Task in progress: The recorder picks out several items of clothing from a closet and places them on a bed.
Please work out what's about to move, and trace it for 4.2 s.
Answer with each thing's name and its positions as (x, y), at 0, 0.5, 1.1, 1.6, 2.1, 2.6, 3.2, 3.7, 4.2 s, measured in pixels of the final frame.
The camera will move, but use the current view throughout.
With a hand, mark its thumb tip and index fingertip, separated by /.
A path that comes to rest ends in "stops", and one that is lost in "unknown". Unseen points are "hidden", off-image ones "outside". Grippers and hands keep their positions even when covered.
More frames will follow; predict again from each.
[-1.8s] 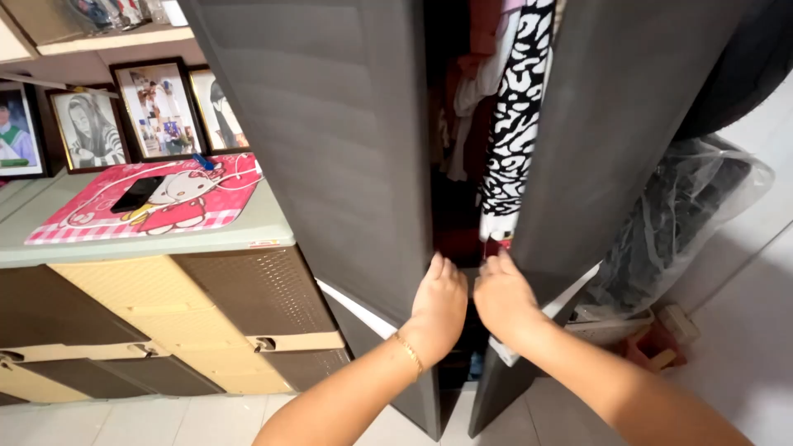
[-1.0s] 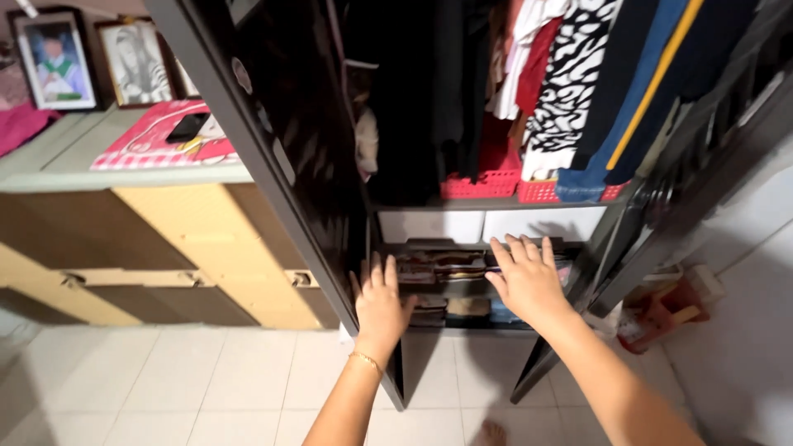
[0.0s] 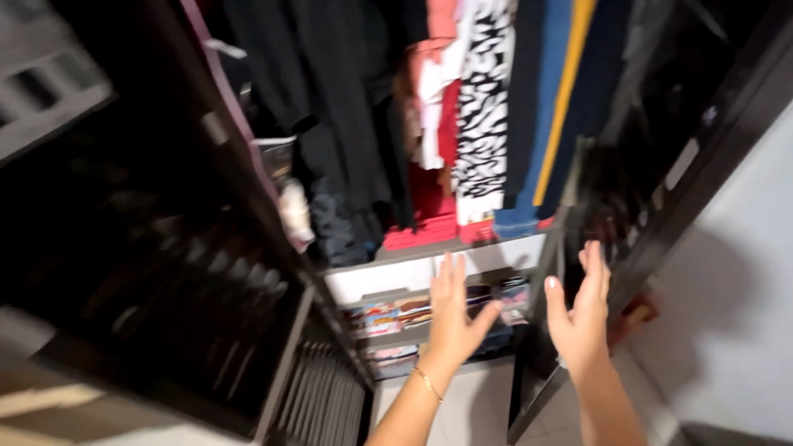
dark wardrobe door: (657, 173) (752, 161) outside outside (761, 151) (761, 151) (761, 151) hidden hidden
bunch of black clothes on hangers: (316, 99) (316, 99) (316, 99) (316, 99) (316, 99) (316, 99) (316, 99) (316, 99) (283, 46)
left hand: (498, 304)/(456, 257) (640, 288)/(649, 266) (686, 278)/(689, 261) (666, 273)/(651, 243) (596, 257)/(570, 223) (535, 219)/(495, 170) (462, 131)/(429, 64) outside outside
right hand: (554, 279)/(595, 243) (648, 285)/(681, 252) (712, 266)/(765, 242) (714, 260)/(774, 241) (716, 255)/(785, 241) (597, 201)/(636, 159) (450, 132)/(454, 74) outside outside

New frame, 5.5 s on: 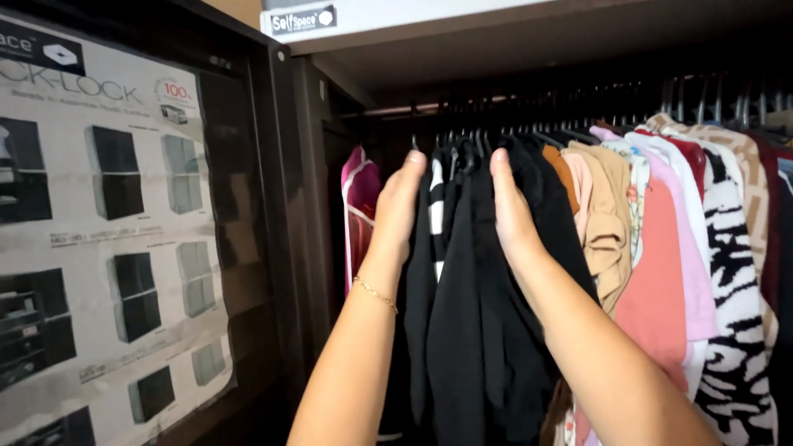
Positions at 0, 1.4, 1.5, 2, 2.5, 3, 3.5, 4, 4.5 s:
bunch of black clothes on hangers: (458, 285) (460, 267) (459, 269) (450, 268) (452, 276) (477, 334) outside outside outside
left hand: (409, 156)/(424, 164) (441, 159)/(448, 160) (436, 146)/(449, 165) (437, 171)/(444, 176) (442, 177)/(446, 175) (466, 241)/(470, 225) (567, 355)/(552, 296) outside unknown
right hand: (505, 155)/(469, 161) (475, 154)/(458, 164) (479, 138)/(444, 169) (454, 173)/(446, 177) (459, 179)/(447, 175) (487, 241)/(467, 224) (583, 341)/(536, 290) outside outside

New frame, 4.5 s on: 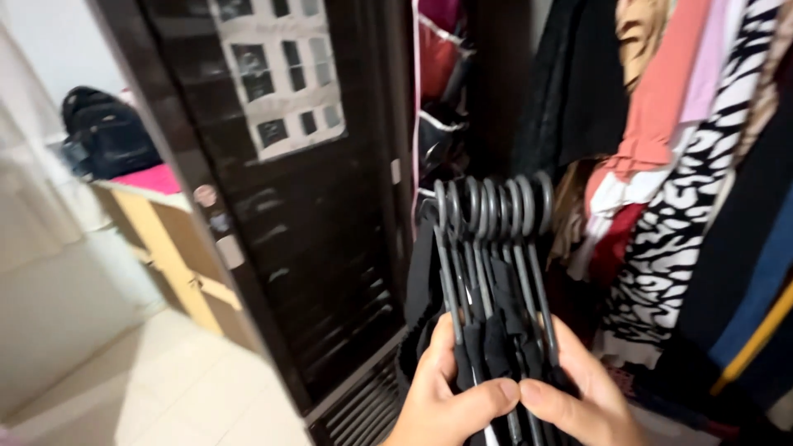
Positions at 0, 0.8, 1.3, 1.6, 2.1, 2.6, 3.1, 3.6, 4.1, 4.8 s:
bunch of black clothes on hangers: (489, 347) outside outside outside outside outside hidden hidden hidden hidden
left hand: (508, 390)/(496, 304) outside outside outside outside outside unknown
right hand: (527, 389)/(510, 316) outside outside outside outside outside unknown

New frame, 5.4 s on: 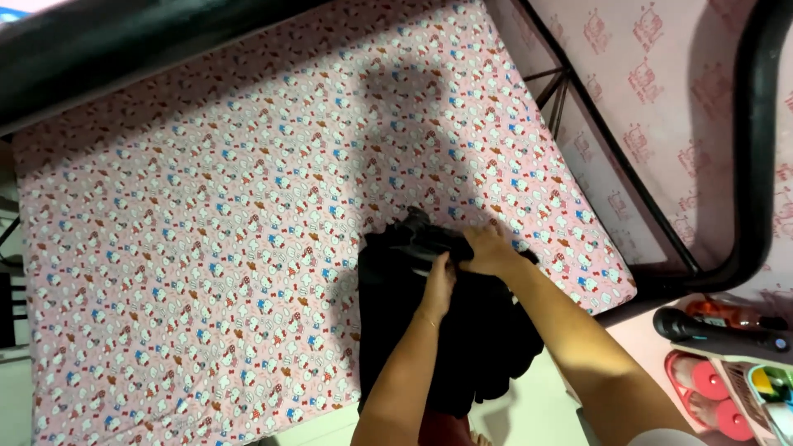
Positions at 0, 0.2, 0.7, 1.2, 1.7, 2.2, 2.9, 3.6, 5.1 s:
bunch of black clothes on hangers: (446, 316) (449, 305) (462, 303) (462, 303) (462, 303) hidden hidden hidden hidden
left hand: (438, 252)/(446, 246) (436, 236)/(428, 227) (424, 246)/(423, 235) (565, 319)/(566, 290) outside outside unknown
right hand: (461, 268)/(462, 224) (469, 242)/(470, 210) (528, 256)/(523, 240) (723, 430)/(709, 382) outside outside unknown

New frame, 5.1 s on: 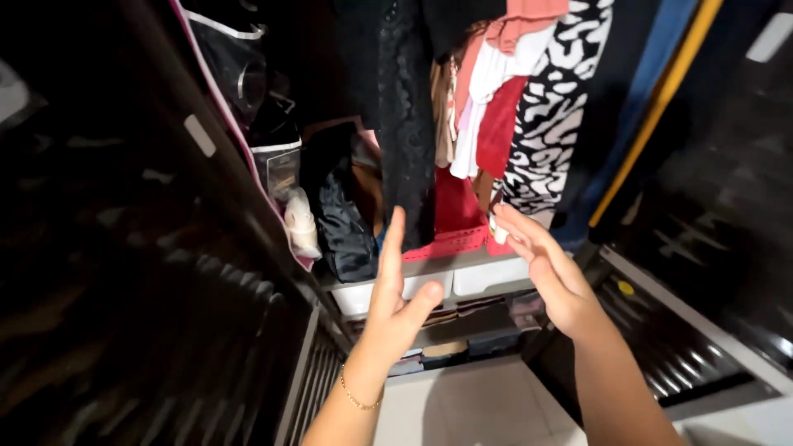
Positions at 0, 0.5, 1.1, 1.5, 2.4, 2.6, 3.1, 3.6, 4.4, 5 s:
black tops on hangers: (409, 74) (409, 74) (409, 74) (409, 74) (409, 74) (359, 38) (387, 4) (334, 22) (395, 5) (381, 10)
left hand: (441, 284)/(398, 215) (437, 192)/(367, 106) (455, 105)/outside outside outside outside outside outside outside outside
right hand: (537, 260)/(510, 213) (504, 178)/(484, 127) (462, 89)/(458, 19) outside outside outside outside outside outside outside

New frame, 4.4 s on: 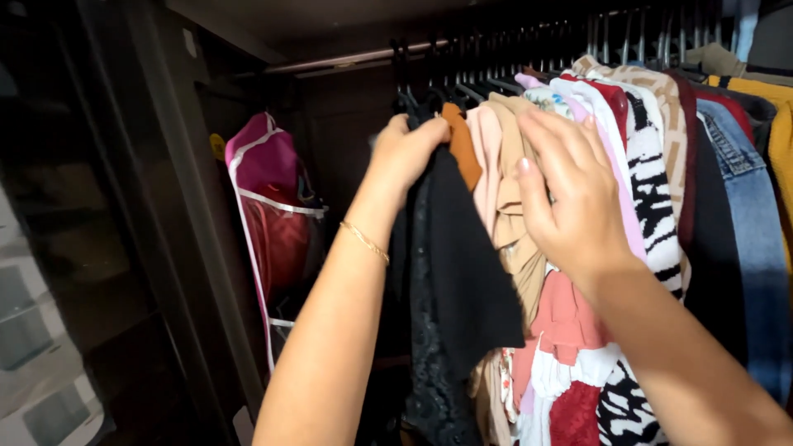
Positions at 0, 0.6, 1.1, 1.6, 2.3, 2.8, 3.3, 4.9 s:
black tops on hangers: (452, 260) (439, 264) (445, 274) (479, 317) (546, 373) (550, 403) (551, 416) hidden
rust brown garment: (462, 155) (462, 155) (462, 155) (462, 155) (462, 155) (462, 155) (395, 294) (352, 192)
pale pink garment: (486, 173) (486, 173) (486, 173) (486, 173) (486, 173) (486, 173) (421, 260) (407, 169)
tan ruffled garment: (518, 229) (518, 229) (518, 229) (518, 229) (518, 229) (495, 203) (450, 215) (458, 232)
left hand: (446, 124)/(439, 128) (411, 105)/(415, 111) (427, 122)/(425, 119) (512, 215)/(473, 204) (477, 232)/(465, 221) (481, 122)/(464, 118) (454, 108)/(438, 90) (504, 92)/(495, 97)
right hand: (524, 162)/(523, 120) (453, 206)/(452, 154) (444, 216)/(459, 152) (509, 256)/(512, 221) (706, 320)/(706, 294) unknown

